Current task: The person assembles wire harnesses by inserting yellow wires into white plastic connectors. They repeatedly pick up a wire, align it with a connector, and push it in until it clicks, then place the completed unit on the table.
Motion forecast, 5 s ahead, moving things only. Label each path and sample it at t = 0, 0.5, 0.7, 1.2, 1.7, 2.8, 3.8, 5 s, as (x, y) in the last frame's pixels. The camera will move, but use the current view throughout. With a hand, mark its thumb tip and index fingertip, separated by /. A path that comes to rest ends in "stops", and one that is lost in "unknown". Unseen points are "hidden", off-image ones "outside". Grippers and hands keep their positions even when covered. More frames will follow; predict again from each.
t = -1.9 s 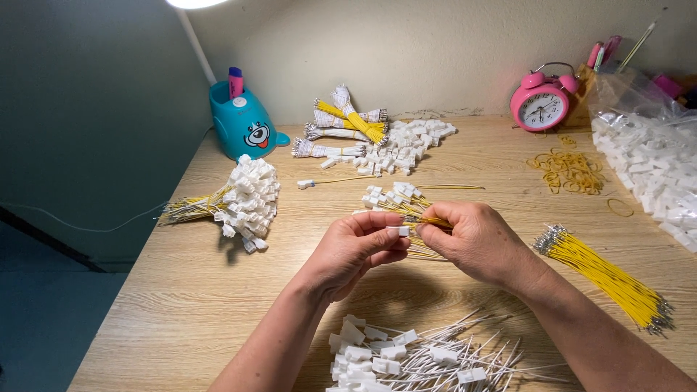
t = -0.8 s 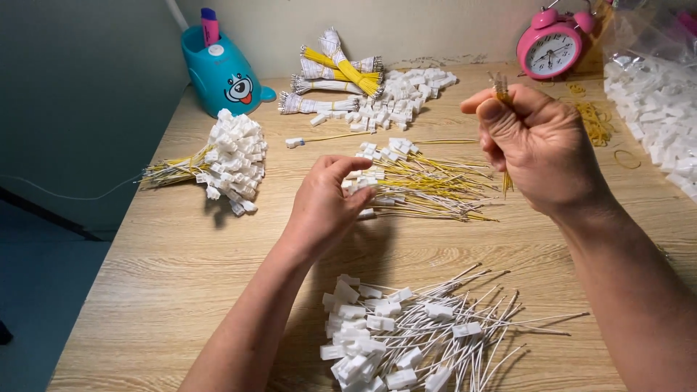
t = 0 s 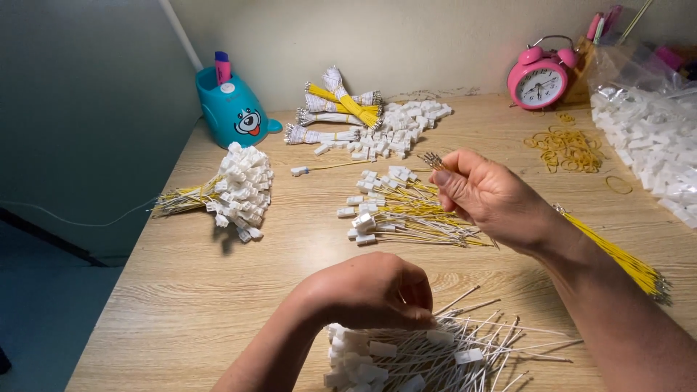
small bunch of yellow wires: (444, 170) (422, 204) (422, 205) (422, 203) (427, 190) (432, 198) (422, 206) (509, 132)
white connector with white wire: (429, 320) (391, 210) (389, 208) (389, 204) (386, 206) (383, 204) (392, 213) (373, 202)
left hand: (427, 321)/(424, 317) (399, 213)/(400, 202) (396, 209)/(398, 206) (393, 203)/(396, 205) (391, 204)/(394, 211) (384, 196)/(387, 209) (390, 203)/(395, 209) (379, 208)/(370, 190)
right hand: (436, 176)/(443, 191) (418, 212)/(423, 224) (415, 212)/(421, 226) (415, 205)/(412, 217) (423, 187)/(415, 203) (420, 209)/(417, 211) (409, 214)/(411, 214) (492, 122)/(483, 135)

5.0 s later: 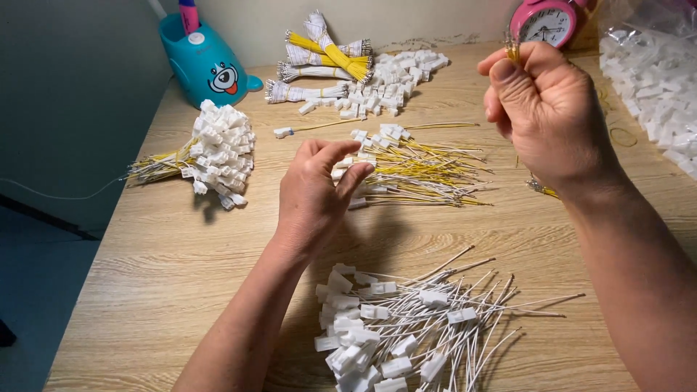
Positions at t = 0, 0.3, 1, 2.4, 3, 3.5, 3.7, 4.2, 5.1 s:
small bunch of yellow wires: (514, 72) (490, 78) (447, 125) (421, 154) (429, 154) (428, 157) (428, 157) (423, 162) (422, 159)
white connector with white wire: (363, 161) (352, 179) hidden hidden hidden hidden hidden hidden hidden
white connector with white wire: (433, 297) (433, 297) (442, 267) (380, 163) (376, 165) (377, 165) (378, 164) (386, 169) (387, 169)
left hand: (369, 167)/(359, 148) (409, 284)/(412, 273) (437, 270)/(434, 266) (385, 164)/(389, 163) (369, 153)/(375, 155) (367, 153)/(376, 157) (369, 153)/(375, 156) (378, 156)/(384, 161) (382, 156)/(385, 163)
right hand: (496, 61)/(484, 77) (475, 82)/(470, 94) (432, 137)/(433, 150) (406, 165)/(411, 175) (417, 169)/(412, 169) stops

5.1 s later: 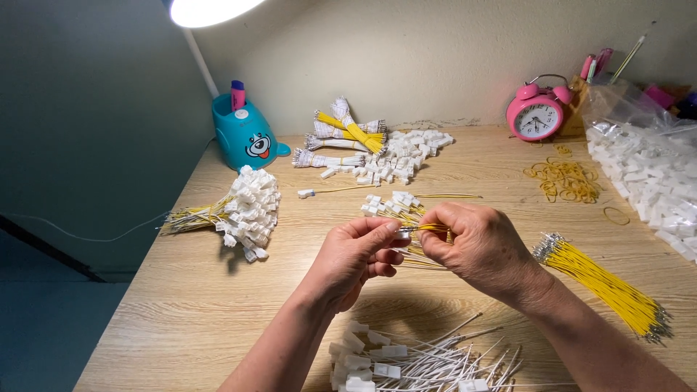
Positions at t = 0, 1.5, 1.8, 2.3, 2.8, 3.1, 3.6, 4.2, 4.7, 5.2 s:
small bunch of yellow wires: (432, 228) (435, 228) (432, 230) (430, 233) (431, 223) (485, 179) (454, 199) (459, 205) (435, 225) (425, 233)
white connector with white wire: (402, 234) (400, 234) (400, 235) (402, 238) (399, 234) (367, 229) hidden hidden hidden hidden
white connector with white wire: (473, 385) (473, 385) (473, 385) (473, 385) (473, 385) (473, 385) (473, 385) (469, 372) (394, 238) (390, 235)
left hand: (398, 223)/(400, 228) (393, 221)/(399, 227) (395, 223)/(399, 229) (399, 228)/(401, 232) (395, 227)/(396, 227) (358, 224)/(360, 222) (441, 362)/(445, 345) (477, 390)/(482, 371) (401, 240)/(401, 229) (396, 234)/(396, 235)
right hand: (425, 232)/(426, 234) (425, 236)/(431, 237) (423, 235)/(428, 239) (419, 240)/(421, 241) (428, 226)/(415, 234) (467, 187)/(454, 181) (442, 207)/(448, 216) (445, 217)/(448, 219) (426, 233)/(423, 241) (419, 241)/(415, 248)

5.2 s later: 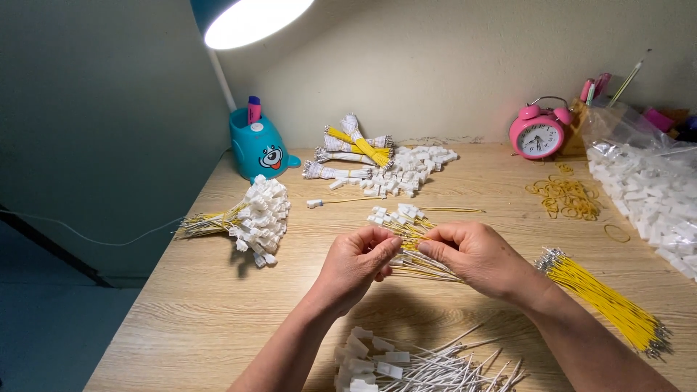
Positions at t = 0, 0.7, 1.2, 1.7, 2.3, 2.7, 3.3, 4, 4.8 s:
small bunch of yellow wires: (429, 241) (460, 200) (437, 241) (430, 237) (443, 239) stops
right hand: (423, 248)/(419, 255) (453, 196)/(447, 199) (425, 252)/(424, 251) (429, 249)/(423, 249) (430, 249)/(428, 249) (428, 250)/(428, 251) (422, 248)/(426, 248) stops

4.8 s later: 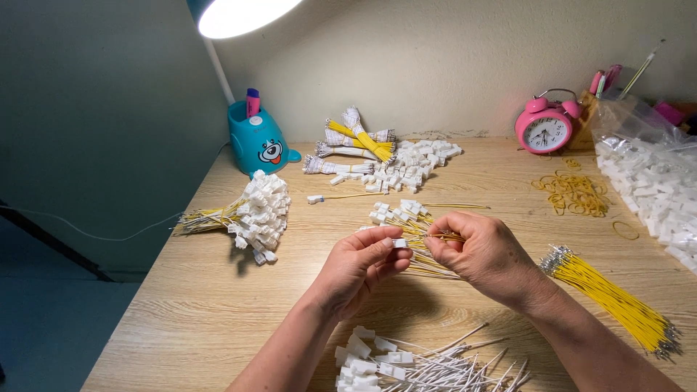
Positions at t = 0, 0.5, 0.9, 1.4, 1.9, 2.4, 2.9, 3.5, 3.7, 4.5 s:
small bunch of yellow wires: (445, 236) (447, 237) (446, 237) (441, 242) (437, 245) (445, 230) (524, 182) (434, 269) (437, 274) (444, 256)
white connector with white wire: (400, 243) (399, 244) (401, 241) (406, 243) (407, 248) (393, 243) (387, 234) hidden hidden hidden
white connector with white wire: hidden hidden hidden hidden hidden hidden hidden (407, 252) (405, 256) (392, 254)
left hand: (392, 240)/(401, 230) (391, 243)/(400, 232) (393, 242)/(401, 232) (397, 240)/(404, 230) (400, 244)/(406, 236) (387, 242)/(392, 233) (379, 241)/(384, 235) (411, 250)/(414, 243) (408, 254)/(412, 253) (393, 250)/(395, 256)
right hand: (429, 246)/(429, 243) (430, 243)/(434, 247) (431, 243)/(434, 246) (426, 247)/(425, 242) (423, 248)/(422, 246) (437, 232)/(434, 246) (504, 181)/(491, 191) (426, 271)/(424, 285) (431, 278)/(426, 287) (431, 266)/(430, 254)

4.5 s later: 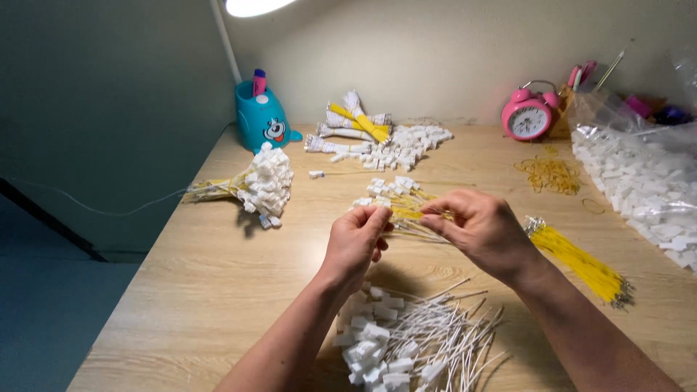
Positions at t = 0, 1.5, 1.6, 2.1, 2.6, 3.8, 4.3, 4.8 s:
small bunch of yellow wires: (433, 213) (440, 205) (440, 197) (430, 211) (429, 213) (424, 217) (420, 220) (465, 169)
white connector with white wire: (388, 215) (377, 238) (382, 218) (388, 223) (393, 220) (402, 226) (401, 229) (377, 215)
left hand: (389, 210)/(391, 217) (375, 243)/(379, 235) (381, 227)/(386, 214) (395, 231)/(396, 212) (391, 222)/(394, 211) (396, 225)/(398, 212) (397, 229)/(397, 214) (379, 217)/(379, 207)
right hand: (422, 222)/(422, 212) (433, 211)/(426, 221) (434, 208)/(429, 212) (423, 223)/(426, 232) (419, 224)/(429, 232) (413, 226)/(414, 228) (408, 222)/(411, 230) (447, 173)/(440, 171)

